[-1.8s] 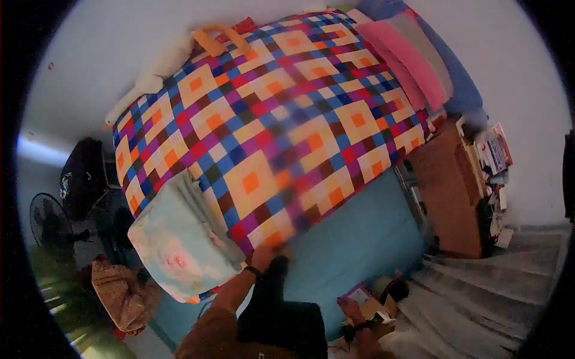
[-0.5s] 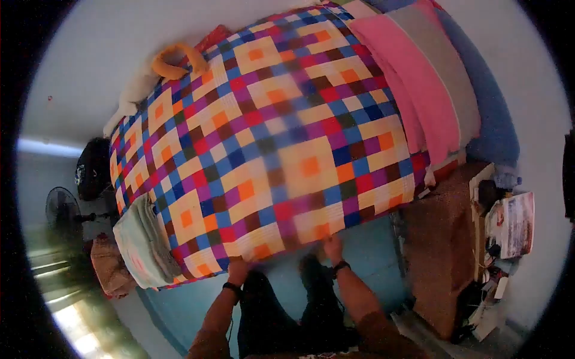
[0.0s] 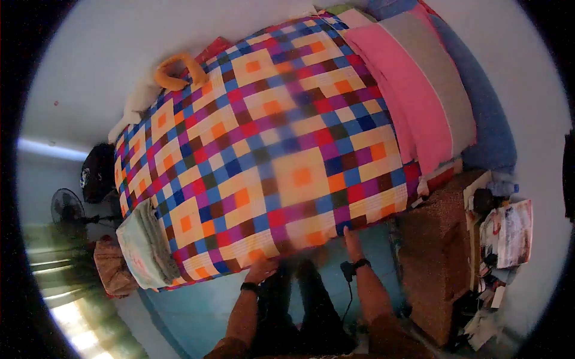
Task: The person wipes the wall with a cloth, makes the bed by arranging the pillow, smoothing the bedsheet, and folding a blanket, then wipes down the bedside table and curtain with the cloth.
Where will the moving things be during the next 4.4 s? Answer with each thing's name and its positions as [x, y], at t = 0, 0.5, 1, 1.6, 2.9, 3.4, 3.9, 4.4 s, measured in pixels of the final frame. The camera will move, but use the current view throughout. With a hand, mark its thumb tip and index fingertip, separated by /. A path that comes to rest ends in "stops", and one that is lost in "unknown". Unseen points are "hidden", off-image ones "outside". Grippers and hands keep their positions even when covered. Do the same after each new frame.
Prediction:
left hand: [265, 257]/[276, 258] [271, 256]/[275, 258] [309, 232]/[303, 216] [319, 244]/[318, 225] [305, 248]/[306, 250] [242, 262]/[250, 263] [249, 265]/[254, 268] [212, 253]/[201, 246]
right hand: [343, 229]/[340, 236] [351, 231]/[353, 237] [361, 226]/[362, 223] [380, 178]/[386, 165] [403, 171]/[405, 161] [379, 213]/[383, 200] [318, 239]/[321, 249] [261, 195]/[263, 180]

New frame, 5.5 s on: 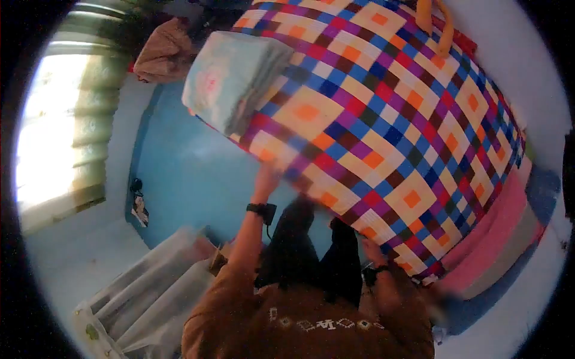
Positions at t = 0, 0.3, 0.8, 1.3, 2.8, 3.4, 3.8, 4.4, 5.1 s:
light blue floral blanket: [232, 81] [232, 81] [237, 84] [224, 75] [359, 124] [356, 139] [361, 140] [344, 178] [340, 164]
left hand: [279, 169]/[276, 158] [242, 116]/[239, 102] [193, 100]/[197, 106] [190, 95]/[197, 95] [217, 53]/[222, 49] [274, 127]/[273, 134] [273, 162]/[273, 168] [306, 130]/[288, 102] [321, 150]/[324, 145]
right hand: [362, 243]/[361, 239] [375, 259]/[378, 255] [268, 140]/[279, 135] [225, 67]/[236, 69] [459, 269]/[460, 267] [373, 206]/[383, 201] [386, 166]/[403, 156] [316, 300]/[304, 284] [323, 297]/[323, 286]

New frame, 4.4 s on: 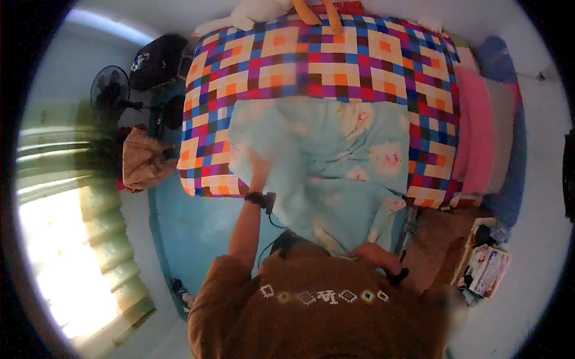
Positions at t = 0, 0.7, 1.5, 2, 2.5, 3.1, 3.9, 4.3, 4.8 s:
light blue floral blanket: [322, 166] [316, 160] [322, 137] [326, 136] [322, 141] [307, 169] [284, 189] [163, 104] [297, 127]
left hand: [277, 152]/[254, 141] [299, 161]/[299, 155] [232, 154]/[226, 149] [228, 155]/[226, 147] [229, 165]/[229, 159] [200, 231]/[199, 229] [184, 207]/[187, 204] [64, 166]/[56, 156] [137, 205]/[135, 198]
right hand: [360, 262]/[343, 256] [369, 261]/[363, 253] [397, 122]/[397, 118] [392, 106]/[387, 96] [389, 123]/[389, 108] [412, 207]/[412, 196] [430, 233]/[426, 221] unknown

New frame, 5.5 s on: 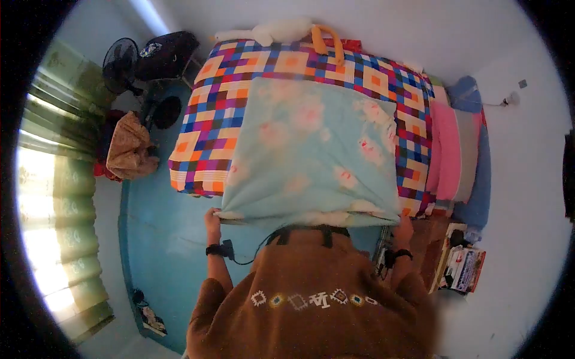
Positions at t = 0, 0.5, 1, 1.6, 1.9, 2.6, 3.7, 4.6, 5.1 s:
light blue floral blanket: [313, 153] [309, 161] [312, 170] [329, 127] [323, 122] [317, 102] [313, 136] [370, 140] [366, 141]
left hand: [217, 215]/[221, 211] [198, 221]/[200, 218] [204, 223]/[204, 222] [219, 112]/[221, 108] [239, 92]/[239, 90] [211, 105]/[213, 104] [241, 146]/[240, 151] [387, 183]/[391, 172] [347, 141]/[339, 129]
right hand: [396, 224]/[398, 216] [400, 236]/[404, 229] [395, 249]/[397, 243] [419, 152]/[420, 143] [397, 121]/[398, 116] [418, 153]/[419, 143] [374, 197]/[379, 194] [398, 235]/[398, 234] [394, 171]/[396, 169]

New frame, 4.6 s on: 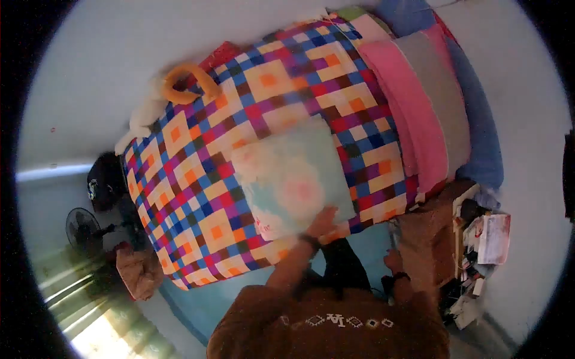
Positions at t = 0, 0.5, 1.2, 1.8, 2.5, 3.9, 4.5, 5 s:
light blue floral blanket: [293, 180] [289, 181] [291, 183] [303, 200] [310, 205] [196, 277] [155, 215] [155, 215]
left hand: [338, 222]/[336, 207] [264, 204]/[248, 198] [259, 203]/[250, 204] [259, 231]/[258, 227] [271, 238]/[271, 237] [170, 318]/[171, 315] [140, 268]/[139, 266] [167, 273]/[167, 270]
right hand: [383, 258]/[385, 251] [346, 191]/[351, 181] [333, 158]/[340, 151] [348, 200]/[346, 196] [342, 207]/[339, 201] [188, 292]/[185, 285] [167, 240]/[173, 227] [241, 301]/[242, 297]

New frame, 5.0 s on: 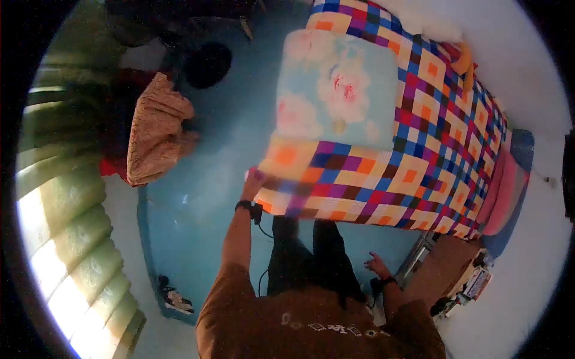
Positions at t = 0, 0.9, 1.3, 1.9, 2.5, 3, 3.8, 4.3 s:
light blue floral blanket: [336, 90] [336, 90] [337, 89] [342, 127] [364, 114] [344, 97] stops
left hand: [267, 173]/[262, 168] [266, 175]/[263, 168] [298, 126]/[301, 127] [300, 168]/[303, 166] [317, 142]/[316, 133] [286, 145]/[289, 144] [335, 182]/[336, 182] [431, 239]/[429, 239]
right hand: [375, 256]/[369, 251] [367, 229]/[372, 217] [384, 126]/[393, 118] [392, 178]/[386, 168] [423, 132]/[421, 111] [396, 147]/[392, 139] [354, 305]/[357, 294] [387, 313]/[385, 305]

